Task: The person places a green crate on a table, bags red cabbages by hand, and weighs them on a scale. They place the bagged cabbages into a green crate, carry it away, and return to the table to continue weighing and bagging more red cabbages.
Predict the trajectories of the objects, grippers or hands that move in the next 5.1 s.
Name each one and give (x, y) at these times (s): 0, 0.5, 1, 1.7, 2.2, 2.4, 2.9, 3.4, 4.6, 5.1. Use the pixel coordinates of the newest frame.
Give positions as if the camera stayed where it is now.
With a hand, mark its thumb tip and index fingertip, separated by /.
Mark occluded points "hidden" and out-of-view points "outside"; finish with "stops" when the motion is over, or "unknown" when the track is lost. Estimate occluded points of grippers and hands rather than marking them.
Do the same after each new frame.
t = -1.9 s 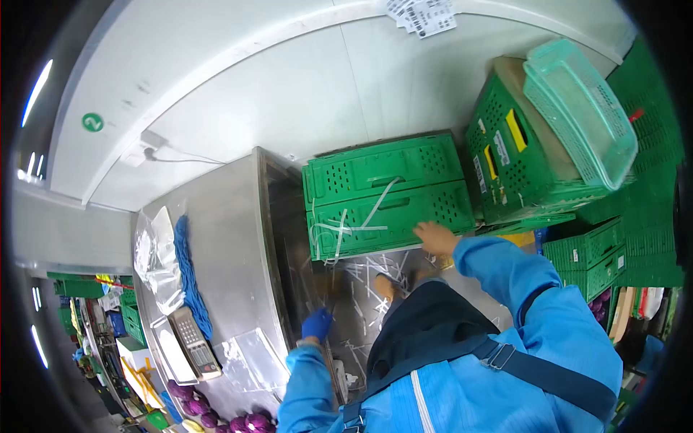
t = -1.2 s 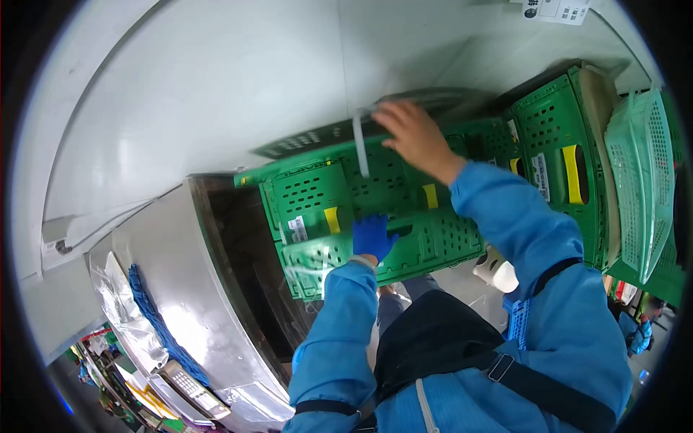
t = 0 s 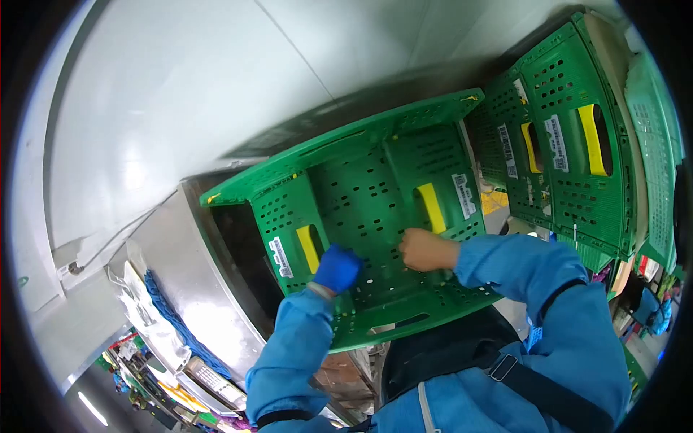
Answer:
green folding crate: (357, 222) (364, 230) (346, 233) (220, 279) (206, 270) stops
red cabbage: hidden hidden hidden outside outside outside outside outside (299, 404) (288, 431)
clear plastic bag: hidden hidden hidden (284, 413) (285, 400) (288, 408) (290, 414) hidden (286, 419) outside
left hand: (354, 268)/(351, 267) (263, 289)/(261, 297) (251, 388)/(221, 377) (302, 428)/(301, 428) (292, 404)/(292, 401) (294, 414)/(290, 412) (295, 420)/(290, 412) (295, 409)/(289, 398) (308, 430)/(283, 429) outside
right hand: (411, 262)/(416, 259) (490, 237)/(490, 231) (521, 199)/(518, 182) (244, 331)/(241, 310) outside (303, 411)/(299, 407) outside outside (292, 423)/(281, 406) (283, 429)/(282, 426)

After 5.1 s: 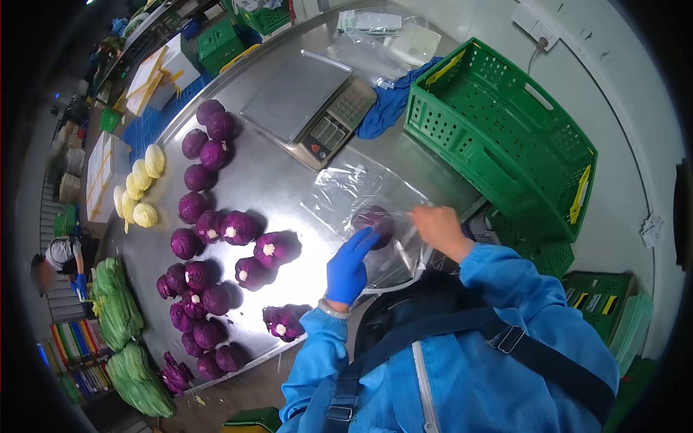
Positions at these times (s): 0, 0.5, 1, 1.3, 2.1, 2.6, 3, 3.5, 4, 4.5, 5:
red cabbage: (372, 226) (388, 249) (388, 249) (388, 249) (383, 258) (379, 250) (400, 171) (485, 84) (465, 82) stops
clear plastic bag: (384, 244) (410, 273) (410, 272) (408, 273) (376, 261) (376, 252) (397, 167) (484, 80) (469, 85) stops
clear plastic bag: hidden hidden hidden hidden hidden hidden hidden (410, 191) (394, 211) (362, 204) (372, 214)
left hand: (357, 258)/(375, 235) (399, 320)/(374, 303) (404, 326)/(380, 310) (382, 321)/(364, 306) (361, 278)/(368, 273) (364, 244)/(365, 237) (380, 190)/(370, 176) (396, 185)/(394, 180) (390, 222)/(388, 221) (347, 209)/(347, 205) (362, 224)/(367, 217)
right hand: (410, 219)/(418, 217) (455, 278)/(446, 263) (478, 297)/(475, 291) (476, 263)/(461, 257) (394, 267)/(375, 252) (390, 261)/(369, 232) (431, 160)/(413, 162) (502, 85)/(486, 86) (475, 67)/(479, 56) (382, 218)/(369, 218) (208, 132)/(217, 106)

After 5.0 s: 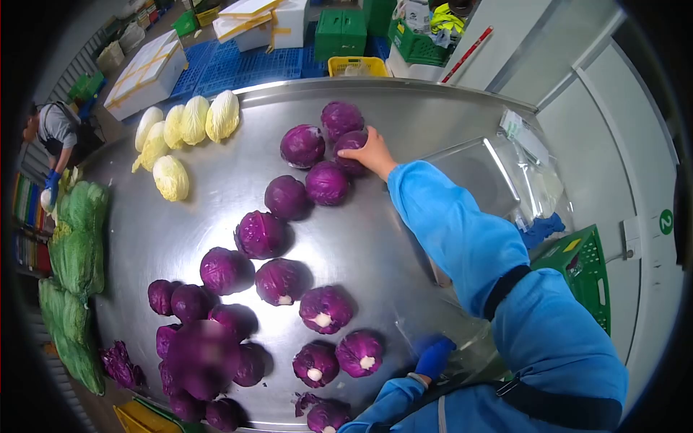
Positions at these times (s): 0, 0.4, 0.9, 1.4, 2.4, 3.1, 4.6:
red cabbage: (353, 153) (414, 150) (451, 181) stops
red cabbage: (341, 120) (341, 120) (341, 120) (350, 119) (469, 362) (429, 370) (429, 370)
clear plastic bag: (460, 346) (464, 344) (458, 336) (459, 346) (481, 366) (472, 400) (453, 403)
left hand: (446, 351)/(452, 346) (447, 352)/(454, 346) (453, 355)/(456, 346) (455, 360)/(458, 348) (481, 392)/(508, 371) (465, 429)/(467, 421) outside/(435, 432)
right hand: (343, 152)/(369, 126) (418, 150)/(420, 125) (416, 162)/(426, 115) (348, 107)/(355, 111) (504, 373)/(491, 368) (505, 409)/(505, 409) (499, 408)/(489, 408)

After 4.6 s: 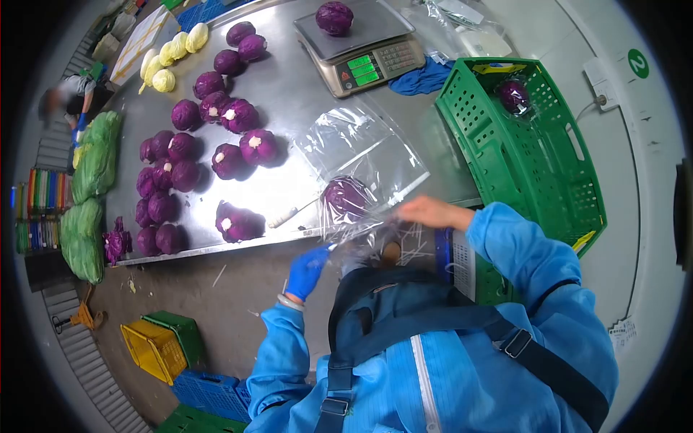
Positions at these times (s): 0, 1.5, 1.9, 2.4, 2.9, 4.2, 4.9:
red cabbage: (335, 18) (335, 18) (335, 18) (335, 18) (335, 18) (390, 172) (351, 178)
red cabbage: (345, 198) (363, 151) (507, 102) (488, 109) (494, 99) stops
clear plastic bag: (355, 216) (367, 142) (509, 96) (489, 112) (495, 104) stops
clear plastic bag: hidden hidden (459, 108) (390, 175) (370, 163) (375, 152) (368, 200)
left hand: (323, 254)/(330, 250) (344, 146)/(341, 141) (464, 92)/(459, 69) (383, 187)/(380, 180) (342, 147)/(347, 142) (366, 186)/(376, 148) (328, 208)/(343, 194)
right hand: (398, 215)/(393, 222) (411, 110)/(382, 127) (538, 102)/(517, 93) (507, 105)/(516, 107) (389, 181)/(379, 170) (388, 160)/(399, 161) (408, 206)/(411, 200)

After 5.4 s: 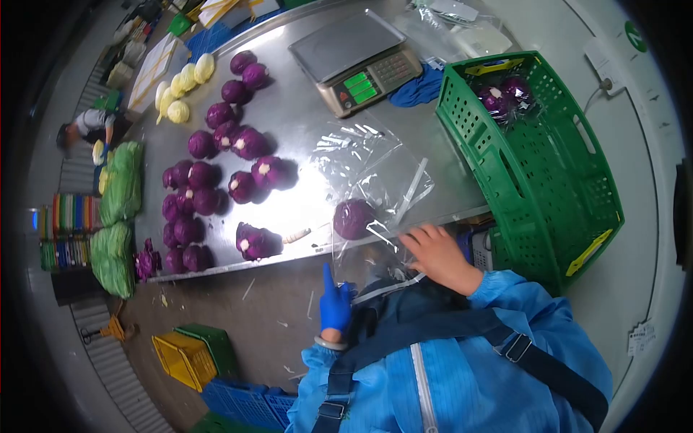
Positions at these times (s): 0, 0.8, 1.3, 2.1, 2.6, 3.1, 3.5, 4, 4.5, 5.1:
red cabbage: (353, 219) (353, 219) (353, 219) (347, 203) (385, 188) (504, 98) (476, 109) hidden hidden hidden
clear plastic bag: (370, 249) (377, 250) (359, 221) (350, 207) (391, 187) (502, 92) (475, 105) hidden hidden hidden
clear plastic bag: hidden hidden hidden hidden hidden hidden (398, 183) (368, 178) (357, 167) (360, 157)
left hand: (344, 286)/(327, 265) (343, 281)/(337, 260) (320, 234)/(333, 235) (319, 191)/(332, 199) (341, 180)/(353, 185) (451, 48)/(451, 35) (388, 192)/(384, 188) (352, 171)/(354, 167) (345, 185)/(348, 178) (349, 189)/(353, 184)
right hand: (414, 262)/(403, 235) (433, 252)/(418, 240) (393, 194)/(393, 205) (350, 214)/(342, 189) (402, 170)/(389, 171) (531, 103)/(509, 97) (488, 112)/(485, 121) (386, 194)/(376, 180) (259, 81)/(249, 64) (242, 56)/(249, 44)

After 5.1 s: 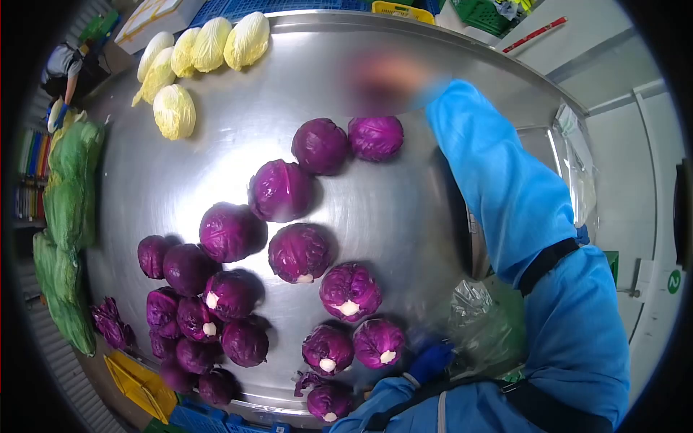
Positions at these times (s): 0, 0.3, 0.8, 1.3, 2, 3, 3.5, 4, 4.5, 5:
red cabbage: (374, 78) (459, 127) (499, 384) (484, 373) (470, 388) stops
clear plastic bag: (476, 330) (465, 338) (495, 365) (495, 390) (473, 417) (484, 421) (478, 413) (479, 410) (464, 389) (463, 386)
left hand: (452, 357)/(452, 347) (451, 357)/(454, 347) (484, 374)/(490, 361) (477, 401)/(506, 384) outside/(436, 428) outside (439, 431)/(446, 428) (438, 432)/(446, 429) (426, 401)/(428, 405) (420, 399)/(417, 393)
right hand: (360, 75)/(370, 51) (503, 114)/(457, 100) (530, 362)/(505, 370) (501, 392)/(506, 375) (494, 414)/(500, 404) (504, 410)/(504, 406) (492, 407)/(495, 403) (492, 409)/(491, 405) (512, 388)/(510, 390) (465, 405)/(471, 390)

